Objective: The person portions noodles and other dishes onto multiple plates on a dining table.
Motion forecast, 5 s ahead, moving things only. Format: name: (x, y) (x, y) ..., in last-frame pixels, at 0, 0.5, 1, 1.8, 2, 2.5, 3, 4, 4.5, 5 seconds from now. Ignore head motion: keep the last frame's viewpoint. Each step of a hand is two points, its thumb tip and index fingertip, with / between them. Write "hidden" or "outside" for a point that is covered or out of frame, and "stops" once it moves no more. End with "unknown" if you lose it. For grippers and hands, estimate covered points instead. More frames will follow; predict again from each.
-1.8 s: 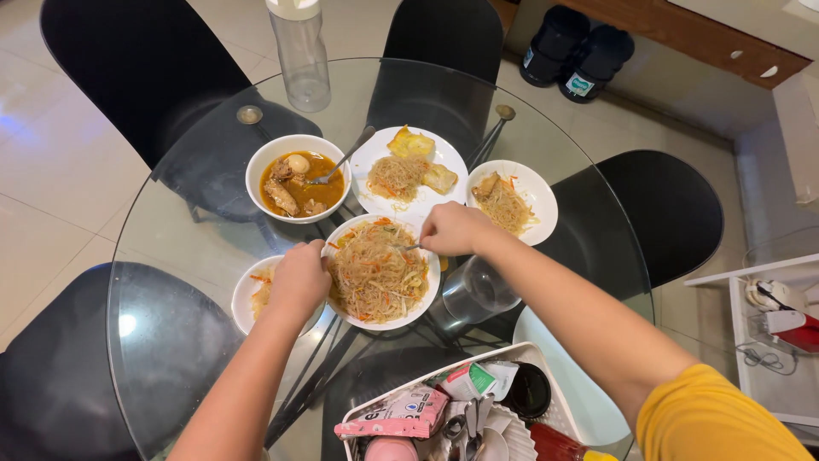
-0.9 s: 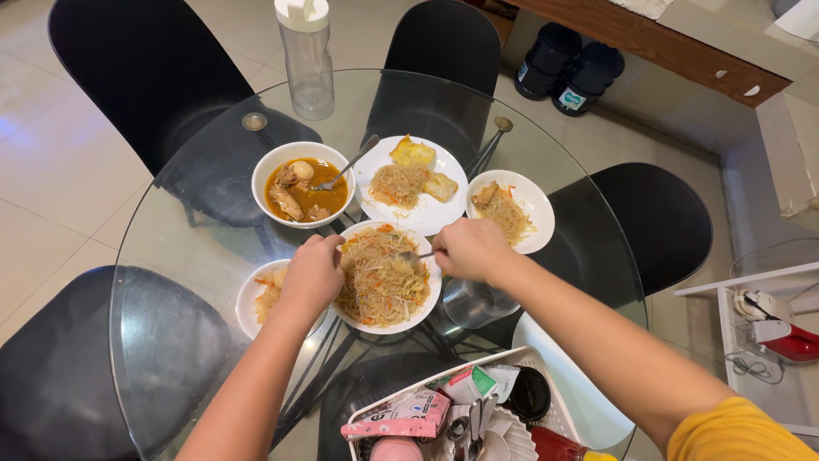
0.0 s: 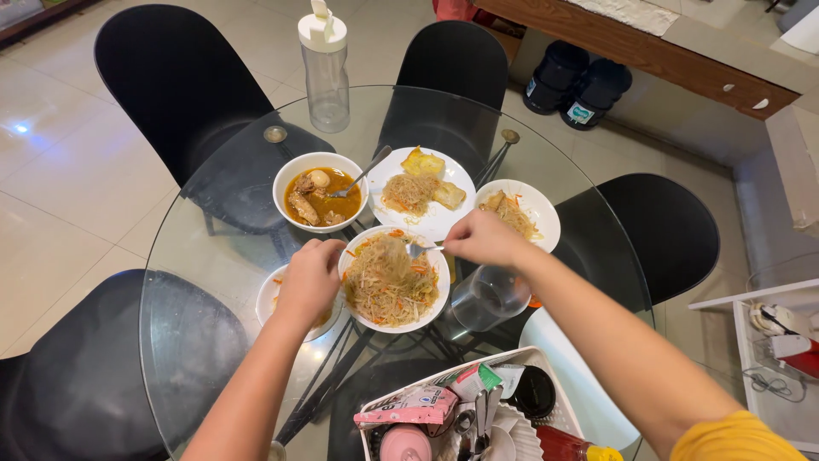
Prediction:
metal fork: (430, 248) (490, 158) (461, 183) (453, 163) (437, 176) (349, 188) (365, 194) (422, 223) stops
metal fork: (361, 175) (361, 175) (361, 175) (361, 175) (361, 175) (361, 175) (361, 175) (361, 175) (349, 185) (347, 188)
forkful of noodles: (398, 257) (442, 176) (421, 191) (418, 199) stops
left hand: (335, 258)/(344, 246) (345, 242)/(352, 232) (356, 232)/(363, 224) (334, 218)/(339, 208) (310, 224)/(307, 205) (293, 229)/(276, 201) (291, 225)/(275, 200) (297, 225)/(285, 197) (306, 226)/(280, 197) (310, 226)/(277, 196)
right hand: (451, 249)/(449, 247) (530, 155)/(519, 160) (479, 180)/(472, 177) (480, 169)/(472, 164) (435, 170)/(424, 165) (369, 176)/(359, 179) (383, 180)/(375, 186) (434, 224)/(435, 221) (366, 171)/(356, 171) (370, 173)/(365, 181)

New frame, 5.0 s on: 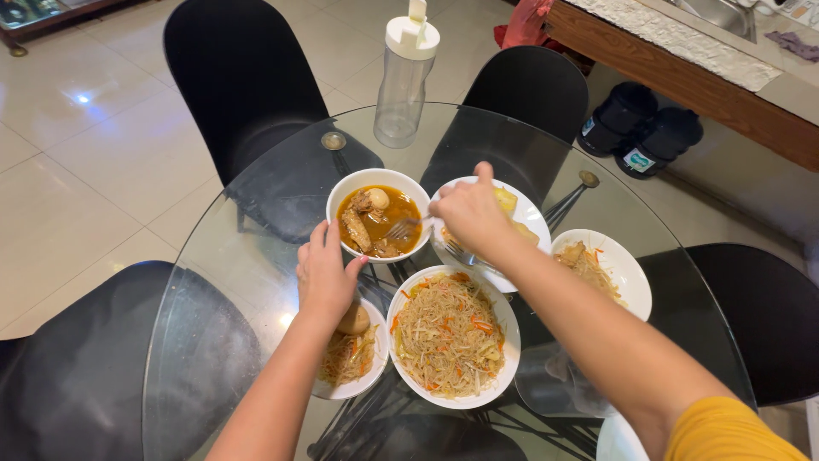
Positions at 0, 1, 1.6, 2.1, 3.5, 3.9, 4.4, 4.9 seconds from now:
metal fork: (417, 224) (423, 230) (489, 224) (517, 210) (654, 271) (525, 304) (492, 298) (482, 298)
piece of curry chicken: (384, 247) (390, 228) (458, 217) (453, 232) stops
left hand: (364, 261)/(333, 220) (363, 263)/(332, 222) (377, 261)/(356, 215) (384, 263)/(367, 222) (459, 290)/(462, 276) (375, 300)/(378, 286) (370, 353)/(370, 335) (302, 352)/(296, 337)
right hand: (446, 211)/(437, 219) (439, 228)/(440, 228) (507, 226)/(508, 228) (549, 219)/(544, 218) (704, 298)/(695, 290) (590, 327)/(579, 318) (540, 311)/(526, 307) (542, 320)/(517, 308)

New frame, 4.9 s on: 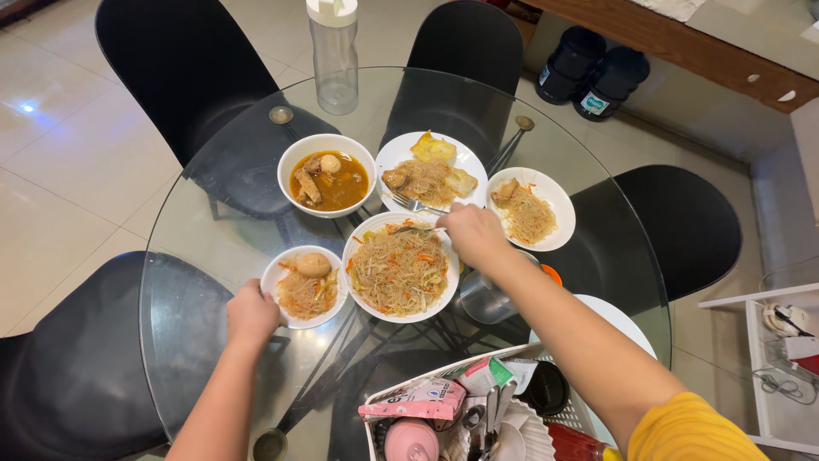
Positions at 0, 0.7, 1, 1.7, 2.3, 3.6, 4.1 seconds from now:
metal fork: (424, 229) (429, 211) (336, 240) (403, 213) (460, 251) stops
small white bowl of noodles with a boiled egg: (305, 287) (300, 261) (295, 259) (303, 261) stops
left hand: (267, 293)/(262, 283) (262, 265)/(257, 259) (256, 266)/(256, 263) (240, 259)/(230, 248) (436, 268)/(434, 262) (469, 373)/(472, 359) (549, 460)/(550, 448)
right hand: (459, 230)/(439, 225) (458, 221)/(445, 215) (378, 257)/(366, 242) (432, 240)/(420, 218) (498, 237)/(486, 227) (632, 408)/(620, 397) outside

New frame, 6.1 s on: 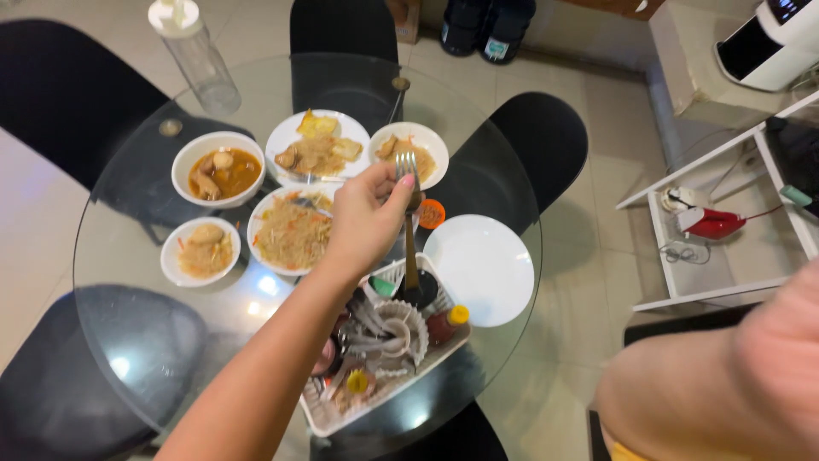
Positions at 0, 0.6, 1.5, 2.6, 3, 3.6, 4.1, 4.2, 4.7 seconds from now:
metal fork: (409, 218) (406, 212) (375, 183) (416, 152) (433, 137) (419, 137) (428, 137) (420, 149) (420, 156)
left hand: (409, 178)/(410, 188) (405, 172)/(408, 177) (353, 159)/(362, 165) (337, 188)/(345, 195) (339, 189)/(346, 197) (337, 192)/(345, 199) (334, 190)/(341, 197) (335, 189)/(343, 196) (358, 173)/(363, 177)
right hand: outside (761, 242)/(715, 282) (396, 208)/(390, 196) (428, 153)/(421, 146) (443, 142)/(436, 138) (432, 139)/(423, 134) (436, 143)/(432, 138) (433, 149)/(429, 145) (446, 157)/(434, 155)

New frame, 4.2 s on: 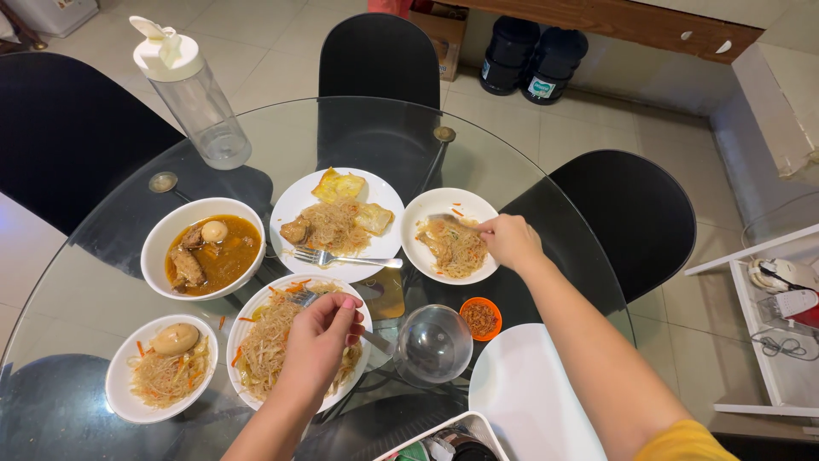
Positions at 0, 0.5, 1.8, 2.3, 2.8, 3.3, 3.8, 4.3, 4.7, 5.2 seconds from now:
metal fork: (468, 225) (470, 238) (490, 210) (493, 224) stops
left hand: (353, 303)/(363, 312) (387, 277)/(392, 280) (429, 254)/(426, 235) (253, 275)/(263, 262) (229, 312)/(239, 301) (261, 297)/(270, 290) (291, 283)/(300, 276) (340, 277)/(352, 268) stops
right hand: (489, 232)/(482, 224) (508, 248)/(490, 242) (507, 227)/(501, 212) (394, 251)/(394, 249) (360, 276)/(358, 267) (366, 294)/(361, 292) (410, 245)/(410, 242) (380, 292)/(376, 290) (385, 289)/(382, 280) (451, 216)/(455, 213)

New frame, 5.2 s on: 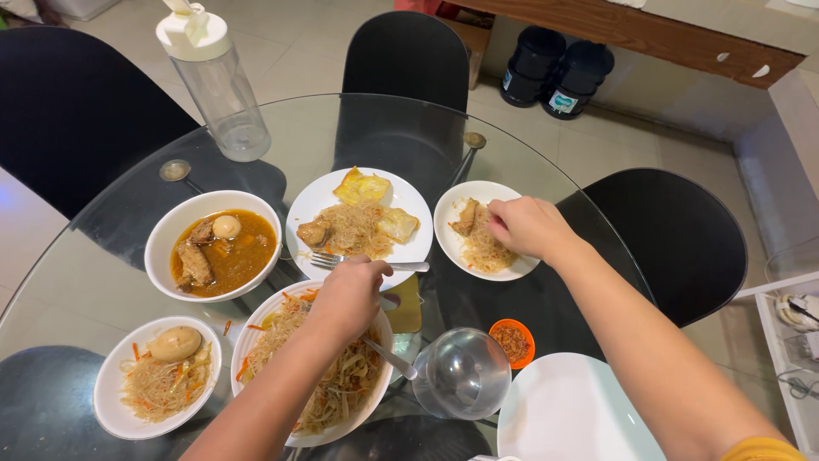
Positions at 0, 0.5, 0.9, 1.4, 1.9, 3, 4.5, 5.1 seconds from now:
metal fork: (369, 264) (369, 264) (369, 264) (369, 264) (369, 264) (378, 233) (381, 236) (414, 184)
white plate with noodles and fried egg: (358, 228) (358, 228) (358, 228) (358, 228) (358, 228) (354, 231) (367, 203) (382, 176)
piece of curry chicken: (314, 232) (314, 232) (314, 232) (314, 232) (314, 232) hidden (318, 190) (337, 159)
forkful of noodles: (356, 233) (356, 233) (356, 233) (356, 233) (356, 233) (356, 233) (358, 201) (375, 177)
left hand: (376, 285)/(388, 276) (403, 295)/(408, 289) (400, 289)/(402, 279) (384, 271)/(391, 268) (270, 268)/(279, 259) (305, 240)/(316, 211) (318, 239)/(320, 233) (347, 220)/(346, 202)
right hand: (491, 227)/(495, 223) (435, 312)/(430, 298) (427, 311)/(419, 302) (479, 235)/(473, 232) (390, 250)/(383, 241) (396, 245)/(396, 247) (399, 247)/(401, 256) (432, 198)/(422, 184)

